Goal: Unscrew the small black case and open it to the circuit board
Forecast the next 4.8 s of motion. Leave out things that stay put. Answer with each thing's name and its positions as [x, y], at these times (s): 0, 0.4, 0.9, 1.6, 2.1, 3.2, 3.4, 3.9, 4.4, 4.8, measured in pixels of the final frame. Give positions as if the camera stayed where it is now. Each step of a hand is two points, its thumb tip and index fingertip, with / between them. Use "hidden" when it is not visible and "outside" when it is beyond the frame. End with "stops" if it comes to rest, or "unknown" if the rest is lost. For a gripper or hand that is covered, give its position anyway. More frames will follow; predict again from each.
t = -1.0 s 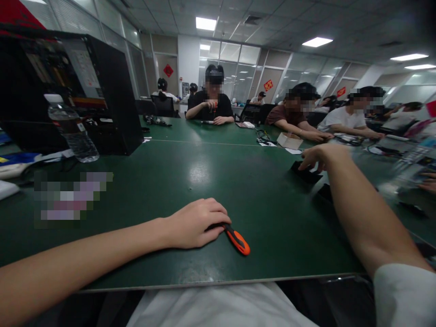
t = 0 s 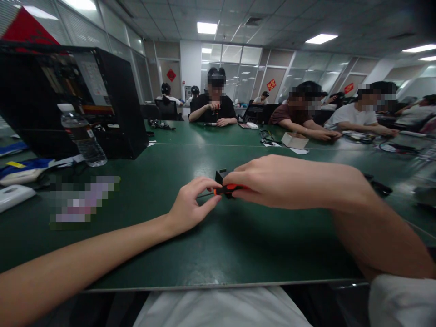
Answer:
orange and black screwdriver: [223, 191] [254, 150] [235, 169] [255, 179] [249, 176] [246, 177] [246, 177] [245, 176] [245, 188] [242, 186]
small black case with circuit board: [222, 177] [222, 177] [220, 197] [226, 216] [226, 217] [226, 217] [227, 217] [224, 213] stops
flat black case lid: [223, 174] [223, 174] [220, 193] [226, 212] [226, 213] [226, 214] [226, 214] [224, 210] stops
left hand: [218, 197]/[221, 188] [218, 202]/[223, 198] [217, 205]/[220, 184] [228, 222]/[234, 207] [229, 224]/[236, 206] [225, 230]/[234, 202] [226, 231]/[234, 204] [228, 222]/[225, 206] stops
right hand: [236, 193]/[236, 193] [259, 147]/[258, 149] [245, 166]/[237, 166] [265, 170]/[255, 168] [257, 169]/[250, 167] [249, 175]/[239, 180] [239, 185]/[234, 178] [237, 183]/[228, 180] [238, 188]/[238, 184] [238, 184]/[236, 180]

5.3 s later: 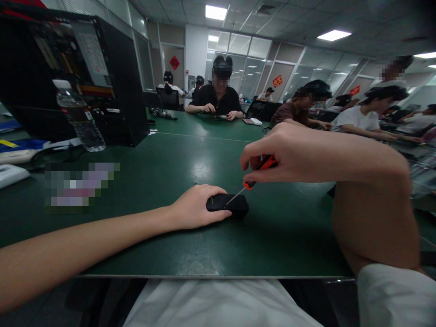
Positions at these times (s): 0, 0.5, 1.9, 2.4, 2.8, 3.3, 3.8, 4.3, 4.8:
orange and black screwdriver: [251, 181] [252, 180] [241, 171] [243, 170] [237, 170] [237, 176] [244, 182] [238, 183] [254, 202]
flat black case lid: [228, 202] [227, 202] [227, 202] [227, 202] [227, 204] [229, 206] [229, 206] [229, 203] [222, 209]
left hand: [231, 216]/[230, 200] [231, 215]/[230, 200] [230, 214]/[228, 199] [230, 215]/[228, 199] [231, 217]/[232, 201] [232, 219]/[233, 204] [232, 220]/[231, 206] [234, 215]/[234, 201] [233, 227]/[231, 208]
right hand: [246, 177]/[245, 174] [248, 178]/[245, 173] [225, 157]/[231, 157] [222, 157]/[241, 160] [214, 152]/[243, 157] [217, 159]/[227, 163] [235, 178]/[235, 176] [241, 180]/[234, 189] [249, 210]/[249, 210]

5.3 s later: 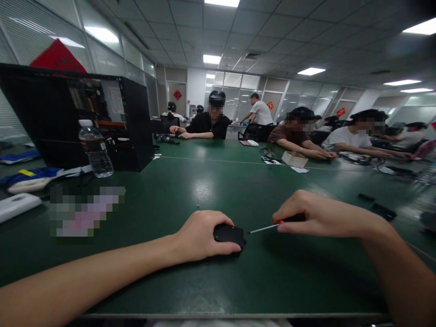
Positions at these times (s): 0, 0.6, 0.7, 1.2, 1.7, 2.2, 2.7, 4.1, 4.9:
orange and black screwdriver: [281, 223] [278, 235] [279, 239] [272, 233] [282, 231] hidden hidden hidden [254, 222]
left hand: [240, 253]/[233, 230] [240, 253]/[235, 231] [240, 253]/[235, 230] [239, 252]/[233, 229] [239, 251]/[234, 229] [239, 245]/[231, 227] [239, 241]/[235, 223] [235, 251]/[238, 227] [221, 239]/[226, 220]
right hand: [278, 232]/[288, 236] [278, 235]/[282, 238] [282, 242]/[284, 243] [258, 240]/[277, 246] [263, 238]/[259, 240] [245, 238]/[253, 251] [246, 234]/[248, 241] [242, 225]/[231, 222] [243, 221]/[231, 217]

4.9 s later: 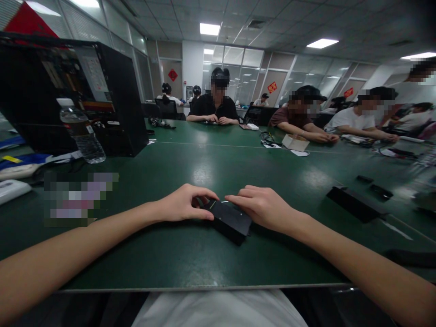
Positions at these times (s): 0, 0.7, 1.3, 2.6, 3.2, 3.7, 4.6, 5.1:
small black case with circuit board: [231, 222] [232, 222] [232, 223] [232, 224] [231, 225] [227, 221] [224, 225] [308, 163]
flat black case lid: [231, 216] [232, 217] [232, 217] [232, 218] [231, 215] [214, 185] [218, 198] [224, 206]
left hand: [215, 221]/[220, 203] [216, 220]/[221, 202] [215, 221]/[221, 203] [215, 218]/[222, 202] [215, 217]/[220, 201] [207, 174]/[201, 195] [213, 196]/[216, 194] [216, 201]/[219, 201]
right hand: [238, 203]/[226, 200] [234, 205]/[221, 205] [236, 205]/[224, 205] [240, 210]/[230, 211] [239, 207]/[230, 208] [236, 201]/[233, 203] [226, 239]/[210, 214] [304, 163]/[308, 156]

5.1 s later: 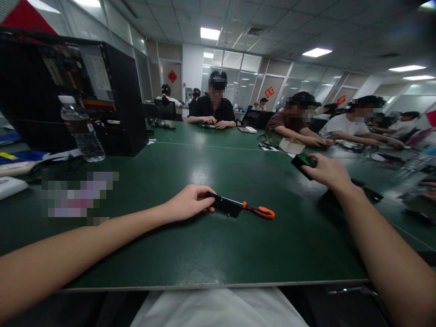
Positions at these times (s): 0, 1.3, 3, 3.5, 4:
small black case with circuit board: [305, 165] hidden [310, 177] stops
flat black case lid: [225, 205] [294, 155] hidden [313, 174] [313, 174]
left hand: [217, 201]/[220, 201] [215, 199]/[221, 186] [216, 205]/[223, 206] stops
right hand: [301, 165]/[305, 159] [290, 160]/[291, 155] unknown

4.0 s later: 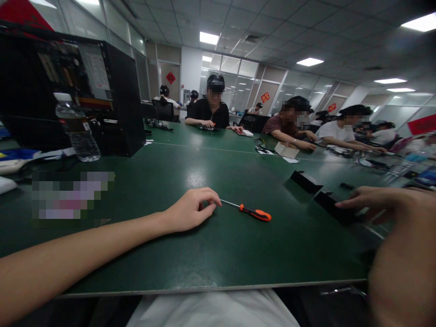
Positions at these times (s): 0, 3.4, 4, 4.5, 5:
orange and black screwdriver: [250, 212] [243, 195] [269, 173] [272, 181] [249, 181]
black plastic case: [337, 207] [214, 204] [214, 204] [213, 212] [212, 211]
left hand: [215, 207]/[221, 209] [215, 195]/[219, 198] [219, 203]/[221, 195] [206, 205]/[220, 211] [222, 228]/[226, 212]
right hand: [332, 196]/[336, 196] [259, 219]/[239, 179] [263, 167]/[269, 166] [268, 171]/[277, 163] [251, 177]/[249, 173]

